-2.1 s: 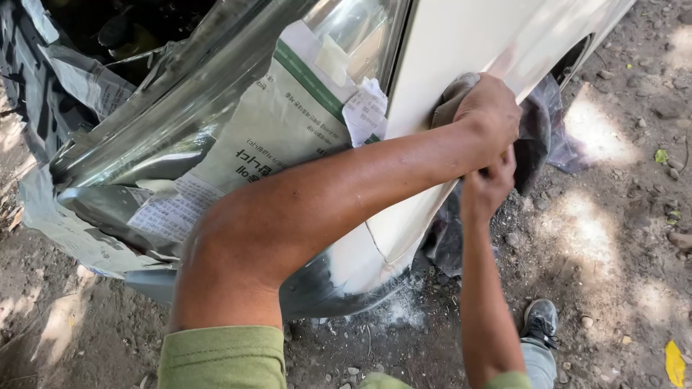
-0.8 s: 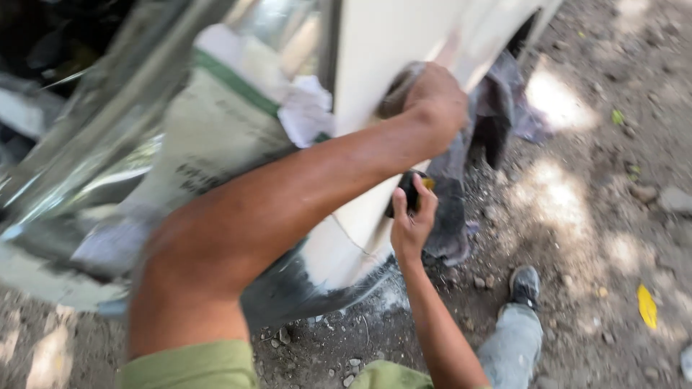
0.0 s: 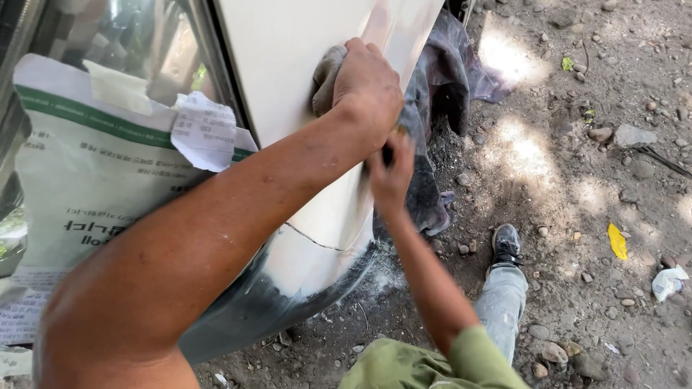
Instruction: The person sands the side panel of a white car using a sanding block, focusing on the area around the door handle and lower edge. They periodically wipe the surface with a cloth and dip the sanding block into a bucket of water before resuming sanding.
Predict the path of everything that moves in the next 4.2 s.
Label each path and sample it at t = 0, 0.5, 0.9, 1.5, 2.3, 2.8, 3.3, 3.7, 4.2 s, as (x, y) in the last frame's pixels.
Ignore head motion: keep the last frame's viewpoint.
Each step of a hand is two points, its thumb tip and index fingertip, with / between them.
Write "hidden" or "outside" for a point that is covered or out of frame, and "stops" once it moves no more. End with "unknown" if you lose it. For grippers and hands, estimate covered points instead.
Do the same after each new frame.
grey wiping cloth: (328, 78) (342, 86) (324, 78) (324, 80) (313, 79) (280, 86) (337, 73) (321, 77) (321, 82)
black sanding block: (389, 149) (404, 148) (371, 185) (402, 119) (379, 161) (376, 163) (373, 165) (370, 167) (385, 154)
dark sandpaper sheet with yellow backing: (394, 145) (384, 164) (375, 182) (405, 112) (382, 156) (379, 158) (376, 160) (374, 162) (388, 150)
left hand: (346, 133)/(352, 94) (367, 142)/(379, 106) (356, 125)/(363, 95) (350, 142)/(359, 93) (346, 137)/(356, 102) (271, 126)/(263, 82) (256, 140)/(240, 98) (371, 139)/(371, 98) (349, 134)/(359, 101)
right hand: (373, 146)/(384, 129) (377, 143)/(393, 134) (366, 169)/(379, 154) (381, 127)/(390, 113) (370, 142)/(383, 123) (351, 157)/(360, 140) (384, 113)/(400, 101) (360, 166)/(370, 152) (372, 146)/(382, 133)

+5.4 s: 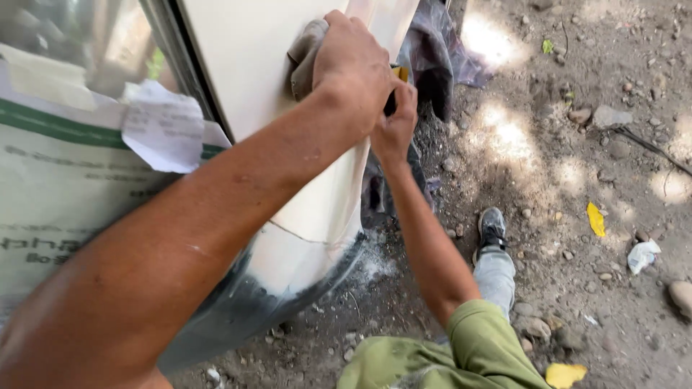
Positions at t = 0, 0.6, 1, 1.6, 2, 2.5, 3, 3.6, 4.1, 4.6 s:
grey wiping cloth: (306, 56) (290, 57) (293, 65) (291, 61) (288, 58) (275, 68) (332, 231) (343, 283) (339, 258) (370, 264)
black sanding block: (393, 95) (369, 133) (380, 115) (357, 176) (357, 165) (427, 167) (423, 224) (387, 271) (393, 265) (390, 245)
dark sandpaper sheet with yellow backing: (396, 86) (372, 127) (383, 109) (361, 173) (360, 161) (421, 164) (360, 222) (368, 258) (374, 250) (382, 234)
left hand: (330, 130)/(347, 70) (334, 95)/(330, 83) (330, 125)/(341, 79) (329, 109)/(336, 74) (327, 106)/(334, 77) (349, 119)/(325, 80) (347, 225)/(344, 229) (358, 257)/(358, 260) (356, 249)/(343, 242) (397, 262)/(370, 234)
right hand: (366, 107)/(377, 95) (349, 135)/(366, 117) (363, 113)/(371, 100) (346, 174)/(358, 158) (343, 166)/(355, 149) (439, 156)/(432, 136) (425, 215)/(419, 195) (391, 248)/(371, 236) (407, 243)/(387, 233) (402, 236)/(392, 225)

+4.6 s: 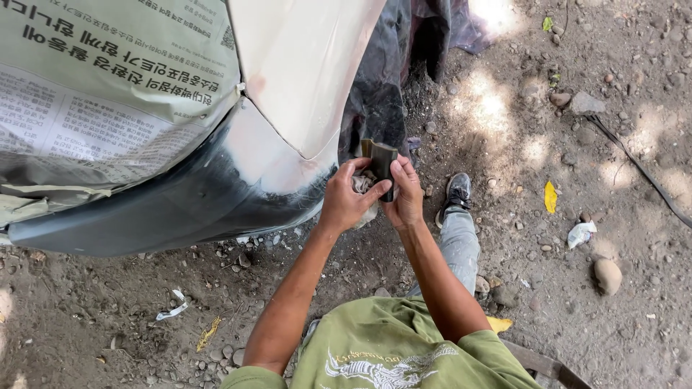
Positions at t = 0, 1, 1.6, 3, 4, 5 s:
grey wiping cloth: (362, 186) hidden outside outside outside outside
black sanding block: (384, 173) (389, 55) (357, 80) (381, 58) (373, 64) (363, 95)
dark sandpaper sheet with yellow backing: (378, 161) (391, 54) (361, 77) (385, 55) (377, 61) (366, 92)
left hand: (388, 185)/(368, 161) (375, 32)/(376, 18) outside (361, 10)/(343, 15) (361, 7)/(346, 12) outside/(346, 8)
right hand: (397, 165)/(389, 155) (371, 57)/(373, 45) (342, 75)/(357, 70) (367, 58)/(379, 45) (359, 62)/(373, 48) (353, 83)/(368, 69)

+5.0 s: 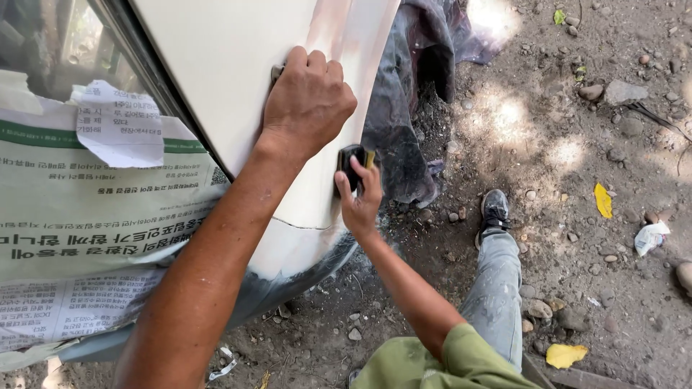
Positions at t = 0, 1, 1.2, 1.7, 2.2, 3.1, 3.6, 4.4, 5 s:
grey wiping cloth: (277, 75) (296, 215) (305, 281) (235, 315) (216, 316) (229, 317) (242, 313) (241, 315) (235, 229)
black sanding block: (353, 169) (350, 123) (357, 94) (344, 155) (321, 219) (323, 218) (320, 237) (317, 245) (325, 243)
dark sandpaper sheet with yellow backing: (356, 165) (353, 118) (360, 89) (347, 150) (324, 215) (326, 215) (321, 233) (317, 242) (325, 240)
left hand: (325, 88)/(314, 104) (322, 214)/(328, 201) (319, 275)/(322, 258) (246, 305)/(238, 301) (235, 294)/(224, 298) (245, 299)/(241, 298) (253, 295)/(251, 296) (251, 297)/(247, 297) (288, 233)/(281, 240)
right hand: (340, 159)/(353, 142) (335, 130)/(348, 112) (340, 99)/(354, 81) (331, 169)/(341, 148) (312, 219)/(320, 204) (312, 229)/(322, 213) (312, 244)/(325, 227) (305, 248)/(316, 230) (312, 243)/(323, 227)

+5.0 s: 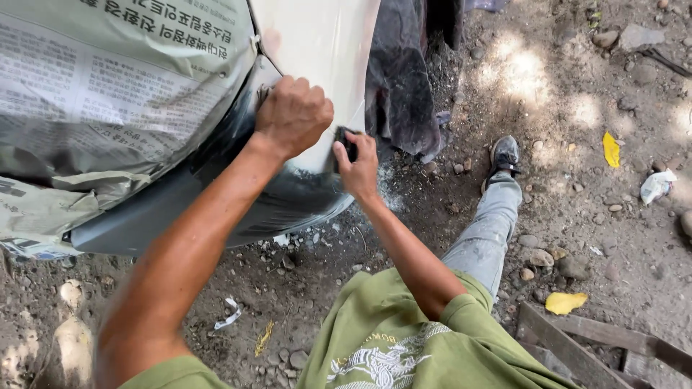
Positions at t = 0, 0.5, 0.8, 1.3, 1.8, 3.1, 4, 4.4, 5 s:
grey wiping cloth: (264, 97) (288, 130) (290, 140) hidden hidden hidden hidden hidden hidden
left hand: (315, 109)/(308, 116) (291, 131)/(296, 113) (297, 140)/(298, 123) (292, 130)/(299, 119) (298, 134)/(302, 121) (293, 131)/(300, 118) stops
right hand: (334, 143)/(345, 132) (335, 138)/(346, 130) (337, 146)/(348, 133) (338, 138)/(344, 134) (338, 144)/(345, 140) (339, 142)/(343, 141) (344, 148)/(352, 134) (348, 137)/(359, 126) (339, 144)/(348, 130)

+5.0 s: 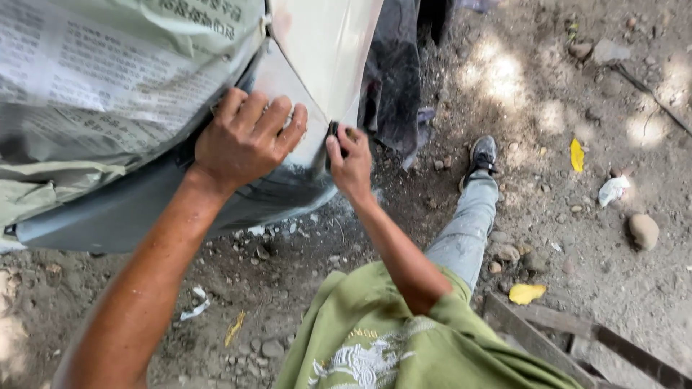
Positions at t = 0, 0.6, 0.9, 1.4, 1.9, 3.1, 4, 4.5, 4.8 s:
grey wiping cloth: hidden (244, 85) (262, 82) (272, 141) (263, 132) (276, 137) (276, 136) (279, 130) (247, 54)
black sanding block: (334, 143) (333, 141) (341, 135) (347, 130) (345, 131) (347, 114) (339, 131) stops
dark sandpaper sheet with yellow backing: (334, 139) (335, 137) (343, 133) (349, 128) (348, 128) (349, 111) (341, 127) stops
left hand: (289, 116)/(294, 105) (305, 108)/(294, 113) (315, 103)/(302, 114) (285, 141)/(287, 117) (284, 136)/(296, 120) (285, 133)/(296, 116) (289, 133)/(294, 113) (281, 121)/(285, 106) (304, 77)/(284, 93)
right hand: (329, 140)/(339, 126) (324, 138)/(334, 117) (329, 139)/(336, 118) (333, 135)/(336, 117) (334, 139)/(340, 118) (338, 123)/(347, 104) (331, 125)/(340, 106) (326, 126)/(333, 106) (327, 136)/(332, 118)

